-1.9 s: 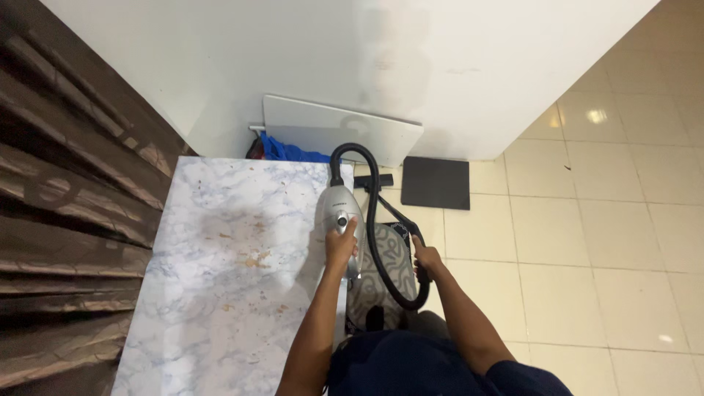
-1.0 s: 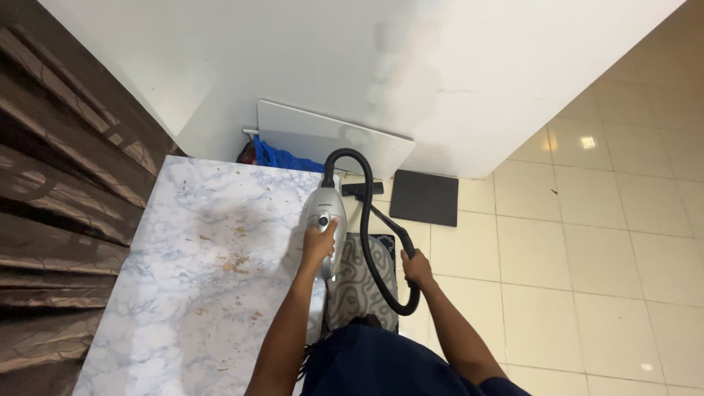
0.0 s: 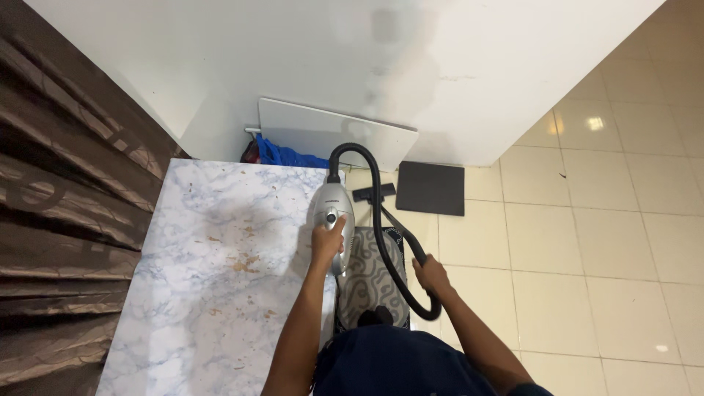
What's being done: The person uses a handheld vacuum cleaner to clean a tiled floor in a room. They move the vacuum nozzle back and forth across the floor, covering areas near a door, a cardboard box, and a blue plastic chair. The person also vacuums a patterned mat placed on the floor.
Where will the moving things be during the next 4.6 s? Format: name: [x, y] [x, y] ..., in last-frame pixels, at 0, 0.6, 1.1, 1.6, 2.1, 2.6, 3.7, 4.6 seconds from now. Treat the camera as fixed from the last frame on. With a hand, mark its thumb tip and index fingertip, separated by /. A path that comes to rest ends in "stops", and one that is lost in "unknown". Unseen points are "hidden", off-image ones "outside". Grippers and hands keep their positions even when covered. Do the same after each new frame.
silver handheld vacuum cleaner with black hose and nozzle: [332, 218] [332, 219] [339, 230] [400, 236] [439, 237] [461, 231] [463, 192] [530, 224]
left hand: [344, 217]/[340, 234] [345, 216]/[339, 232] [358, 231]/[350, 242] [416, 242]/[405, 253] [459, 246]/[445, 254] [488, 238]/[472, 245] [484, 177]/[465, 196] [563, 216]/[537, 232]
right hand: [413, 259]/[423, 265] [407, 246]/[416, 250] [453, 290]/[455, 305] [492, 299]/[490, 312] [519, 317]/[514, 329] [514, 295]/[511, 308] [498, 265]/[500, 281] [553, 302]/[543, 316]

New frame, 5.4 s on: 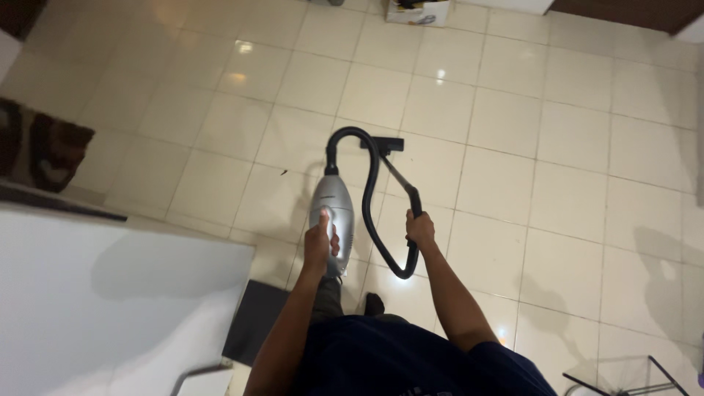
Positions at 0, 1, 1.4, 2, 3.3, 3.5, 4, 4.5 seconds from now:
silver handheld vacuum cleaner with black hose and nozzle: [331, 221] [346, 90] [371, 67] [357, 26] outside outside outside outside
left hand: [323, 211]/[333, 234] [341, 68]/[348, 91] [369, 39]/[374, 65] outside/[362, 19] outside outside outside outside
right hand: [407, 212]/[414, 223] [430, 130]/[437, 134] [434, 83]/[438, 96] [433, 72]/[435, 84] outside/[397, 15] outside outside outside

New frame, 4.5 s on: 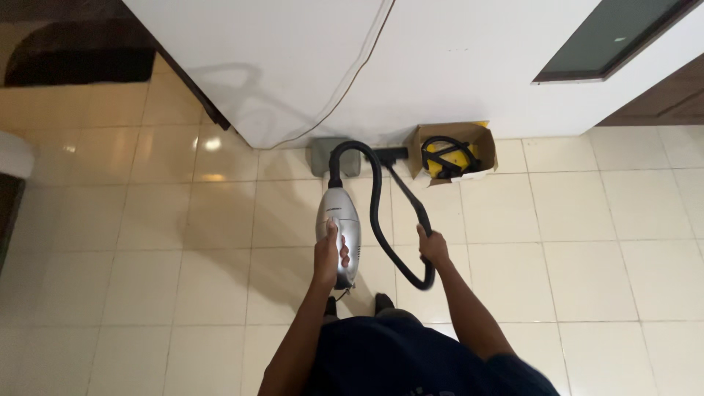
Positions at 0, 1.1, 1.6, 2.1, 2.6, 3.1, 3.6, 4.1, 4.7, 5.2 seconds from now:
silver handheld vacuum cleaner with black hose and nozzle: [338, 232] [339, 290] [372, 295] [395, 286] [420, 268] [471, 260] [499, 258] [506, 254] [544, 239] [572, 227]
left hand: [331, 221]/[344, 243] [333, 288]/[339, 311] [369, 292]/[376, 310] [398, 282]/[402, 303] [424, 262]/[429, 279] [482, 253]/[490, 273] [511, 248]/[517, 270] [522, 243]/[527, 259] [564, 226]/[569, 246] [600, 215]/[606, 238]
right hand: [419, 225]/[422, 246] [450, 362]/[452, 380] [455, 322]/[463, 334] [465, 306]/[471, 320] [515, 325]/[524, 338] [504, 261]/[505, 275] [587, 304]/[588, 321] [591, 280]/[594, 297] [601, 262]/[602, 280] [614, 218]/[611, 240]

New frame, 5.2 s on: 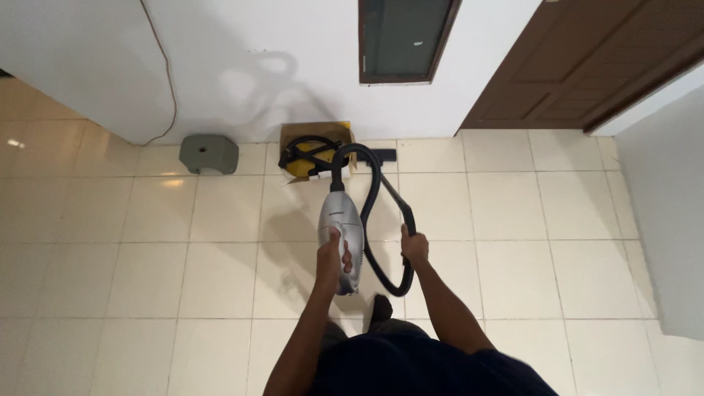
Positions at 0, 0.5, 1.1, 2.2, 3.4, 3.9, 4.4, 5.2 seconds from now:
silver handheld vacuum cleaner with black hose and nozzle: [341, 236] [323, 223] [332, 215] [380, 221] [388, 236] [425, 236] [426, 240] [452, 236]
left hand: [331, 227]/[346, 249] [309, 211]/[324, 229] [324, 202]/[336, 222] [388, 208]/[393, 228] [392, 223]/[404, 242] [434, 224]/[445, 246] [436, 230]/[445, 252] [464, 222]/[472, 247]
right hand: [402, 225]/[404, 246] [420, 242]/[430, 256] [415, 220]/[424, 235] [482, 225]/[484, 232] [463, 217]/[476, 221] [508, 245]/[519, 249] [522, 243]/[532, 247] [556, 255]/[566, 265]

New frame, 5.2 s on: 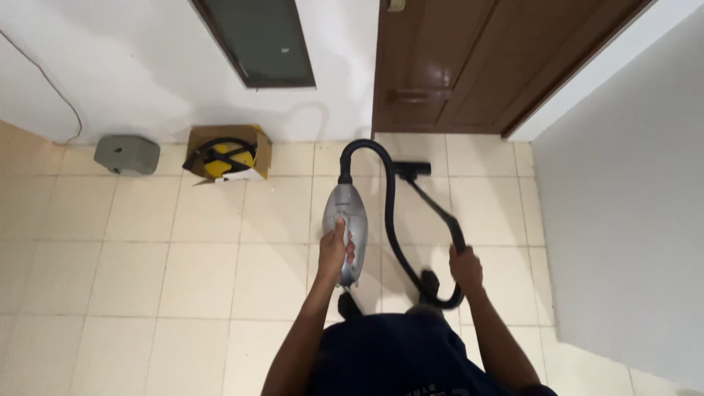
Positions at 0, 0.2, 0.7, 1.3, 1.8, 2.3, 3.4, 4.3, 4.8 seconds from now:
silver handheld vacuum cleaner with black hose and nozzle: [344, 229] [359, 228] [381, 215] [413, 210] [420, 213] [432, 223] [492, 230] [488, 259] [475, 277]
left hand: [339, 217]/[350, 240] [358, 214]/[369, 235] [384, 200]/[394, 222] [420, 194]/[429, 216] [431, 198]/[438, 221] [442, 209]/[446, 231] [510, 216]/[518, 237] [503, 245]/[511, 264] [483, 268]/[498, 283]
right hand: [449, 244]/[461, 253] [448, 231]/[459, 237] [474, 219]/[484, 225] [486, 216]/[497, 224] [501, 225]/[510, 232] [527, 253]/[535, 259] [567, 251]/[574, 257] [576, 276]/[579, 283] [547, 270]/[546, 262]

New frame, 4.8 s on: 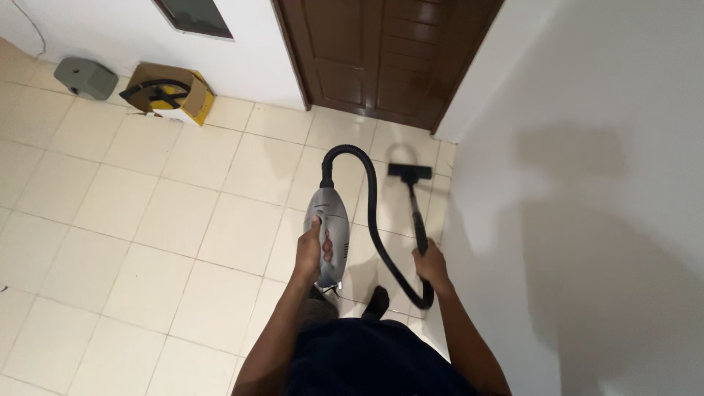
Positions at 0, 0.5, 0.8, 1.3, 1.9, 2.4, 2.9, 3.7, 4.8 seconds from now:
silver handheld vacuum cleaner with black hose and nozzle: [327, 232] [287, 224] [249, 220] [214, 229] [217, 213] [206, 210] [208, 202] [171, 188] [123, 195]
left hand: [314, 216]/[329, 236] [266, 206]/[283, 224] [221, 204]/[241, 220] [184, 213]/[206, 226] [184, 200]/[209, 206] [179, 197]/[211, 205] [183, 185]/[206, 199] [156, 173]/[172, 187] [96, 174]/[113, 185]
right hand: [415, 249]/[421, 243] [369, 233]/[374, 220] [354, 235]/[355, 225] [296, 199]/[303, 196] [282, 160]/[296, 158] [298, 131]/[311, 130] [291, 132]/[303, 129] [252, 134]/[263, 134] [168, 129]/[181, 131]

